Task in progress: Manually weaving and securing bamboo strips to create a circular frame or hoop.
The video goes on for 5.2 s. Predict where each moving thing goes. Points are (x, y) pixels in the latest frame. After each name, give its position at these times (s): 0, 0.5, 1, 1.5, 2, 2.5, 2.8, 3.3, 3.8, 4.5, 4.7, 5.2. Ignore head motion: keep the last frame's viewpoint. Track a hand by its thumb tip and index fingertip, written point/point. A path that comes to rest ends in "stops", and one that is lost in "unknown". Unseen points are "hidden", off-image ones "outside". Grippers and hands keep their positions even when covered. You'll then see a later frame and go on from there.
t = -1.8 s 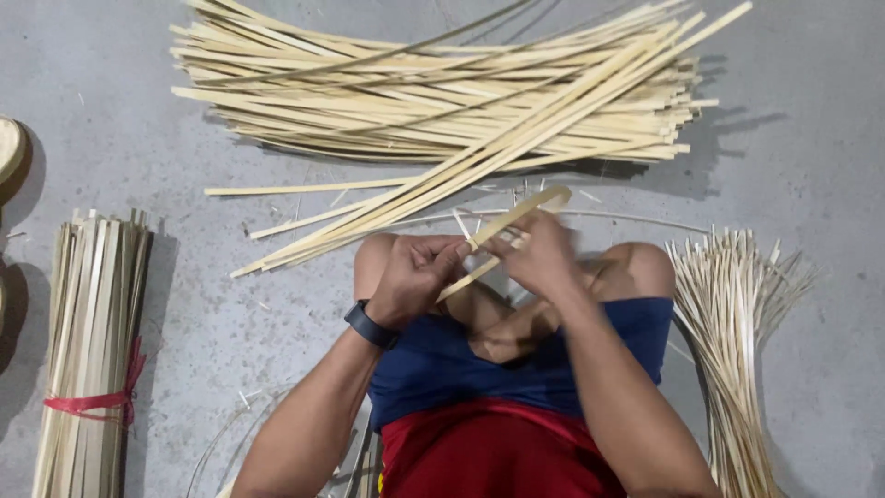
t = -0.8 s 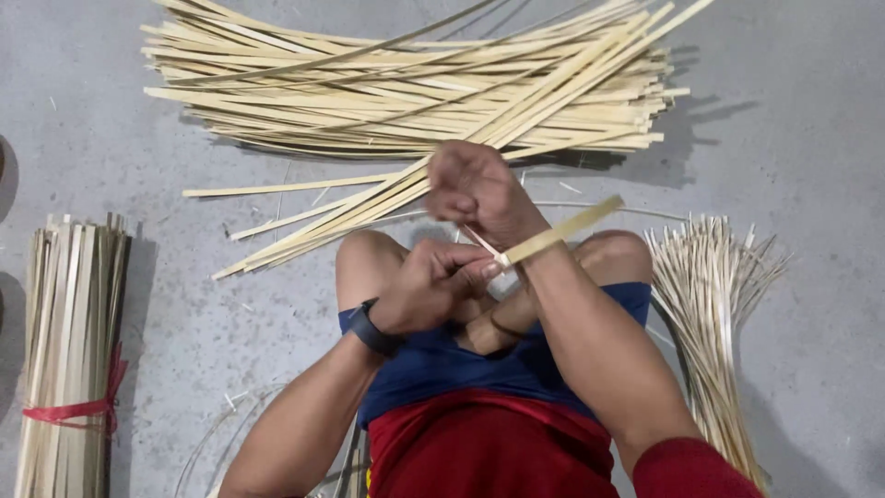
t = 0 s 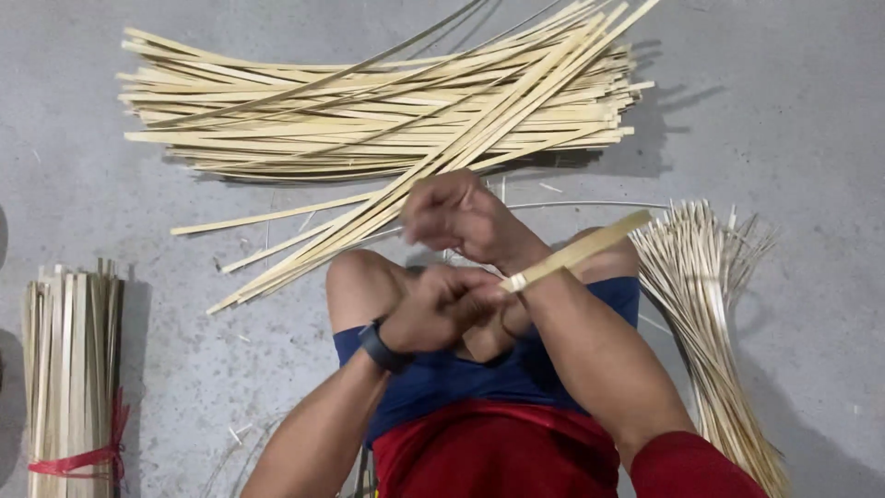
bamboo hoop: (539, 270) (452, 186) (476, 210) (442, 213) (479, 332) (504, 338) (334, 266) (342, 330) (389, 324) (473, 240) (486, 252) (485, 258)
thin pale binding strip: (509, 284) (456, 232) (473, 231) (420, 226) (416, 285) (441, 241) (470, 234) (460, 248) (468, 251) (476, 223) (478, 216) (472, 226)
left hand: (503, 304)/(513, 304) (443, 228)/(448, 225) (465, 256)/(471, 250) (420, 247)/(413, 224) (408, 285)/(408, 280) (435, 248)/(437, 245) (451, 235)/(459, 233) (454, 215)/(465, 234) (473, 210)/(475, 237) (407, 183)/(404, 183) (472, 221)/(472, 214) (464, 226)/(470, 215)
right hand: (433, 209)/(435, 223) (470, 270)/(464, 267) (469, 224)/(470, 233) (424, 245)/(413, 246) (413, 268)/(412, 268) (446, 234)/(441, 225) (488, 235)/(472, 229) (467, 236)/(473, 235) (480, 239)/(484, 238) (650, 202)/(626, 207) (486, 211)/(481, 238) (477, 219)/(470, 242)

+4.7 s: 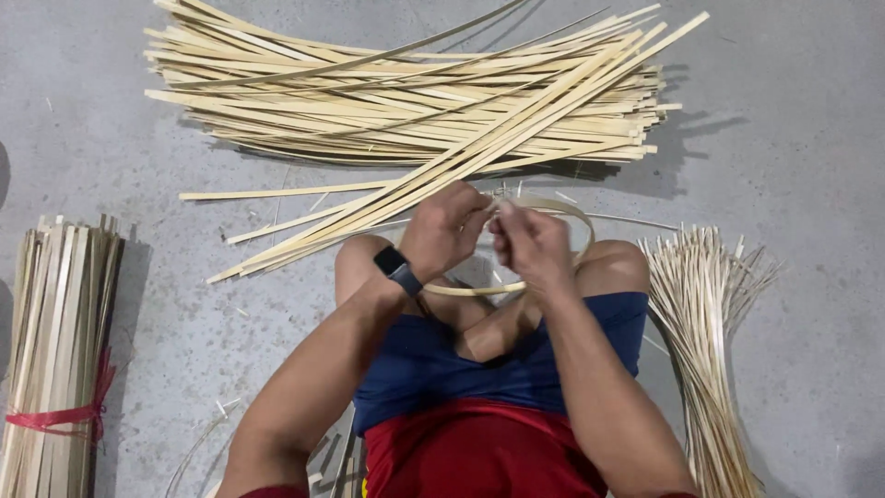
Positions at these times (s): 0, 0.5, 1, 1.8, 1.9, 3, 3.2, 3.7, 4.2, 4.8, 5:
bamboo hoop: (498, 246) (496, 252) (498, 251) (498, 248) (494, 246) (504, 242) (503, 267) (491, 269) (522, 242) (525, 282) (514, 311)
thin pale binding strip: (494, 209) (485, 218) (489, 220) (489, 221) (492, 220) (485, 236) (480, 252) (468, 248) (464, 213) (472, 214) hidden
left hand: (488, 213)/(489, 206) (478, 218)/(485, 207) (482, 220)/(486, 207) (478, 226)/(492, 203) (479, 224)/(490, 204) (485, 240)/(494, 218) (476, 251)/(487, 233) (471, 251)/(476, 232) (445, 187)/(452, 200) (460, 210)/(464, 226) (478, 225)/(475, 242)
right hand: (502, 205)/(492, 232) (491, 212)/(481, 234) (490, 221)/(482, 245) (495, 222)/(489, 248) (496, 222)/(498, 246) (497, 244)/(489, 262) (486, 255)/(481, 277) (485, 250)/(489, 264) (498, 200)/(476, 223) (473, 232)/(487, 216) (469, 267)/(492, 231)

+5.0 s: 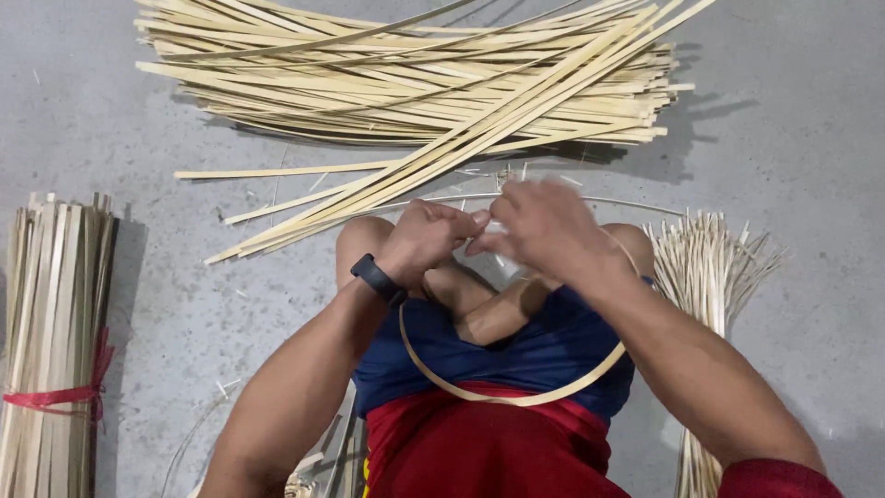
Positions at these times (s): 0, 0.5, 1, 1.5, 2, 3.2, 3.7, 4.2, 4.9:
bamboo hoop: (520, 304) (513, 315) (524, 306) (527, 253) (511, 219) hidden hidden hidden hidden
long flexible bamboo hoop strip: (487, 195) (487, 195) (487, 195) (487, 195) (487, 195) (487, 195) (447, 205) (452, 299) (484, 302)
left hand: (486, 215)/(480, 234) (472, 169)/(456, 235) (452, 157)/(453, 227) (439, 178)/(442, 210) (401, 168)/(407, 200) (452, 218)/(452, 229) (429, 227)/(422, 218) (109, 299)/(129, 283) (473, 233)/(472, 251)
right hand: (475, 259)/(500, 223) (459, 243)/(495, 228) (461, 234)/(505, 223) (562, 140)/(589, 178) (598, 130)/(590, 170) (553, 229)/(540, 229) (662, 198)/(642, 216) (854, 278)/(829, 256) (543, 272)/(494, 266)

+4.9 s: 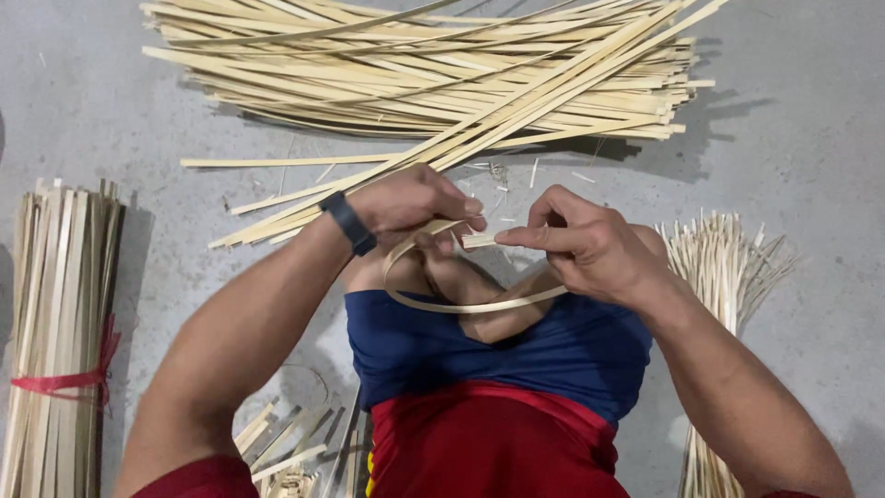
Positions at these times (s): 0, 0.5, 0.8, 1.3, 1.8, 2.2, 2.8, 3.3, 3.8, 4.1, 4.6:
long flexible bamboo hoop strip: (487, 266) (504, 269) (508, 264) (509, 258) (525, 117) (532, 112) (577, 135) (620, 124) (496, 174) (482, 188) (474, 195)
thin pale binding strip: hidden hidden hidden hidden hidden hidden hidden (734, 218) (600, 262) (592, 261) (521, 175)
left hand: (479, 207)/(478, 226) (516, 233)/(504, 253) (515, 237)/(507, 252) (509, 240)/(516, 258) (452, 86)/(472, 92) (360, 117)/(363, 116) (363, 195)/(380, 197) (415, 207)/(429, 207) (467, 233)/(477, 233) (475, 235)/(486, 232) (498, 250)/(505, 243)
right hand: (549, 248)/(499, 240) (544, 246)/(527, 242) (543, 249)/(535, 243) (548, 251)/(535, 253) (454, 227)/(469, 215) (737, 209)/(717, 199) (679, 259)/(676, 256) (726, 143)/(723, 143) (492, 235)/(492, 230) (496, 234)/(494, 235) (549, 220)/(557, 199)

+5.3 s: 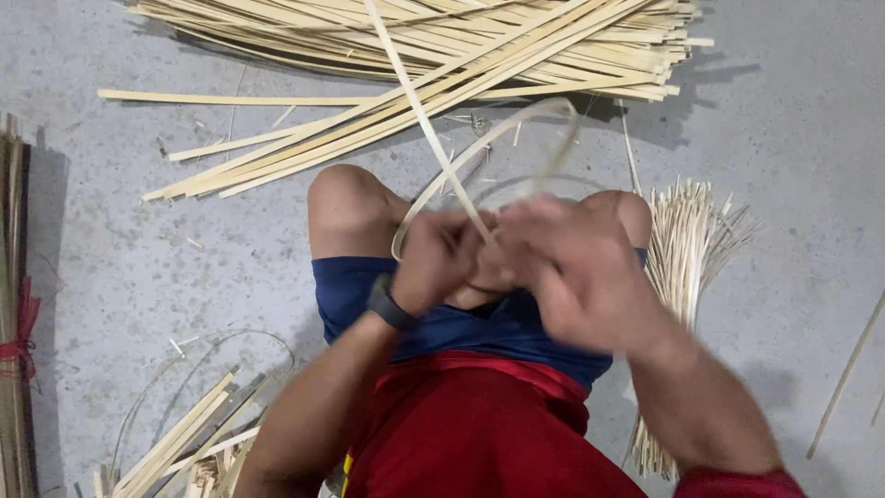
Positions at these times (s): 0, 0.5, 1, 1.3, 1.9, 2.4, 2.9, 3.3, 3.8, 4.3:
long flexible bamboo hoop strip: (485, 194) (526, 238) (461, 200) (484, 215) (474, 167) (515, 194) (479, 152) (451, 155) (443, 250) (328, 259)
thin pale binding strip: (431, 138) (468, 175) (504, 296) (522, 361) (493, 62) (499, 204) (450, 69) (631, 168) (541, 128) (447, 212)
left hand: (505, 253)/(489, 256) (490, 270)/(497, 279) (457, 237)/(465, 231) (431, 213)/(440, 227) (461, 221)/(478, 211) (460, 213)/(476, 223) (474, 209)/(488, 185) (426, 199)/(426, 173) (375, 227)/(382, 218) (417, 196)/(421, 200)
right hand: (507, 242)/(499, 251) (435, 194)/(436, 217) (448, 218)/(438, 214) (530, 296)/(507, 295) (484, 233)/(477, 219) (514, 197)/(503, 191) (494, 221)/(491, 185) (434, 192)/(418, 204) (388, 204)/(382, 200) (449, 218)/(450, 212)

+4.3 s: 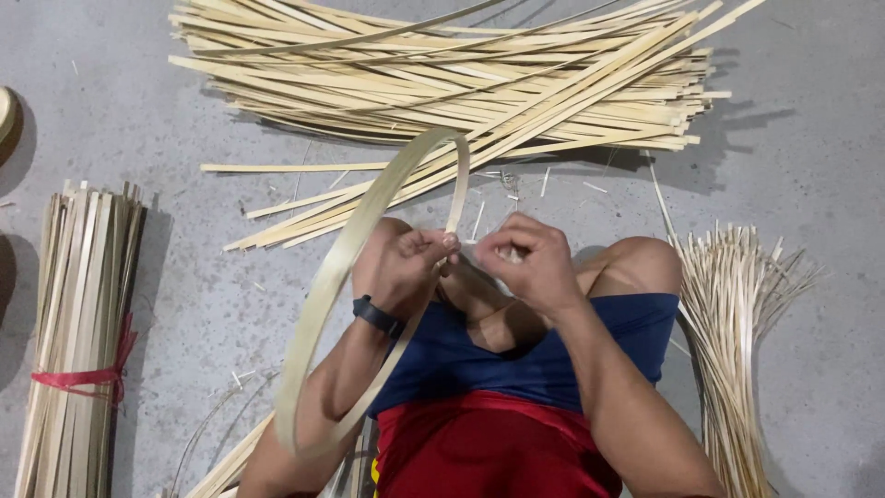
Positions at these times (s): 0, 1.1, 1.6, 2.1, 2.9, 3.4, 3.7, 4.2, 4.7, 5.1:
long flexible bamboo hoop strip: (373, 293) (503, 224) (510, 268) (506, 271) (414, 124) (498, 214) (508, 218) (525, 305) (530, 297) (513, 241)
thin pale binding strip: (477, 249) hidden (504, 366) (500, 367) (776, 206) (615, 193) (630, 176) (520, 213) (554, 203) (611, 185)
left hand: (451, 237)/(455, 240) (435, 170)/(436, 157) (472, 221)/(486, 200) (484, 217)/(492, 205) (409, 189)/(402, 174) (376, 168)/(389, 191) (388, 173)/(399, 197) (463, 219)/(459, 254) (446, 213)/(445, 247) (400, 195)/(411, 223)
right hand: (478, 254)/(478, 248) (664, 214)/(613, 218) (526, 265)/(504, 294) (497, 366)/(507, 387) (747, 239)/(721, 240) (626, 170)/(589, 194) (625, 178)/(602, 199) (483, 235)/(531, 228) (522, 200)/(560, 222) (620, 171)/(593, 199)

